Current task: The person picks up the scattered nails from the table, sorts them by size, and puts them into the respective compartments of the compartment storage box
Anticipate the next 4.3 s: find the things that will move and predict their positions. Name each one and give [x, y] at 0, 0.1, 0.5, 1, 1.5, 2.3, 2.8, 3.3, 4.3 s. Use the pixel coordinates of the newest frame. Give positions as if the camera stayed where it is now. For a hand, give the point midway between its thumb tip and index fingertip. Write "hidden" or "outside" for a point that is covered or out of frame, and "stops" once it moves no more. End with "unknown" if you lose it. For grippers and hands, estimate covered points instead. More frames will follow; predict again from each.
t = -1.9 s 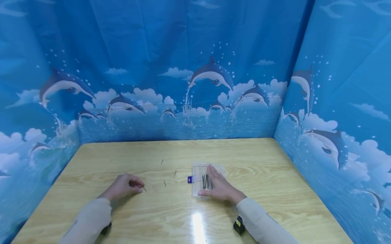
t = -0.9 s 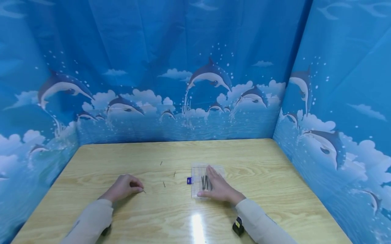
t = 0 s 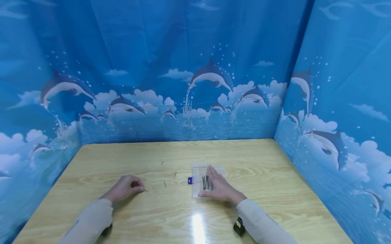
small thin nail: [146, 190] [149, 191] [171, 183] [190, 181] [197, 181] [199, 182] [200, 188] stops
left hand: [144, 189] [147, 189] [168, 183] [188, 180] [193, 183] [194, 186] [194, 186] [188, 180] [164, 185]

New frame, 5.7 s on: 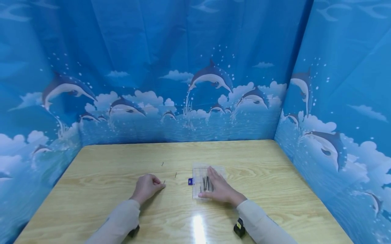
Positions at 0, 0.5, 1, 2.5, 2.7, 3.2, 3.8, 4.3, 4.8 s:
small thin nail: [164, 182] [163, 181] [163, 181] [162, 179] [162, 179] [164, 177] [189, 180] [197, 186] [197, 189]
left hand: [161, 185] [161, 184] [159, 184] [158, 182] [158, 182] [163, 179] [187, 181] [196, 185] [197, 186]

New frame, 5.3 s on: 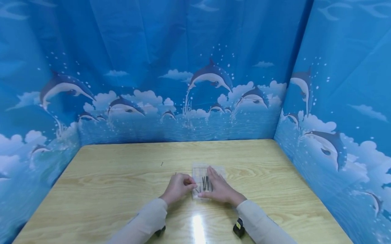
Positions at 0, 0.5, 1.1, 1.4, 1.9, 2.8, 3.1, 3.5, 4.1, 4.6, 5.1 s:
small thin nail: [162, 163] [162, 163] [162, 163] [162, 164] [162, 163] [163, 165] [164, 165] [165, 165] [183, 174] [195, 183] [199, 184]
left hand: [195, 185] [166, 166] [160, 167] [160, 167] [159, 166] [159, 167] [158, 166] [162, 166] [181, 176] [192, 186] [194, 187]

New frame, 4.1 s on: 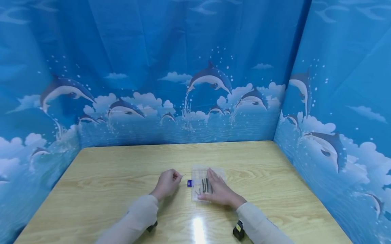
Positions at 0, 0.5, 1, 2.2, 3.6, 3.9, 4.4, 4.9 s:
small thin nail: [182, 176] [195, 185] [198, 186] stops
left hand: [180, 178] [191, 187] [194, 189] [181, 178] [174, 179] stops

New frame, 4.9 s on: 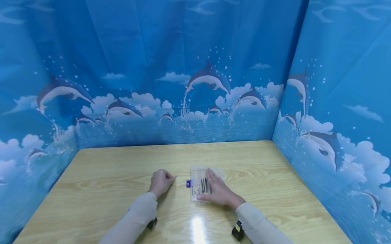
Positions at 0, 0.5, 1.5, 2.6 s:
small thin nail: [175, 177] [183, 177] [195, 188] hidden
left hand: [173, 180] [180, 179] [193, 189] unknown

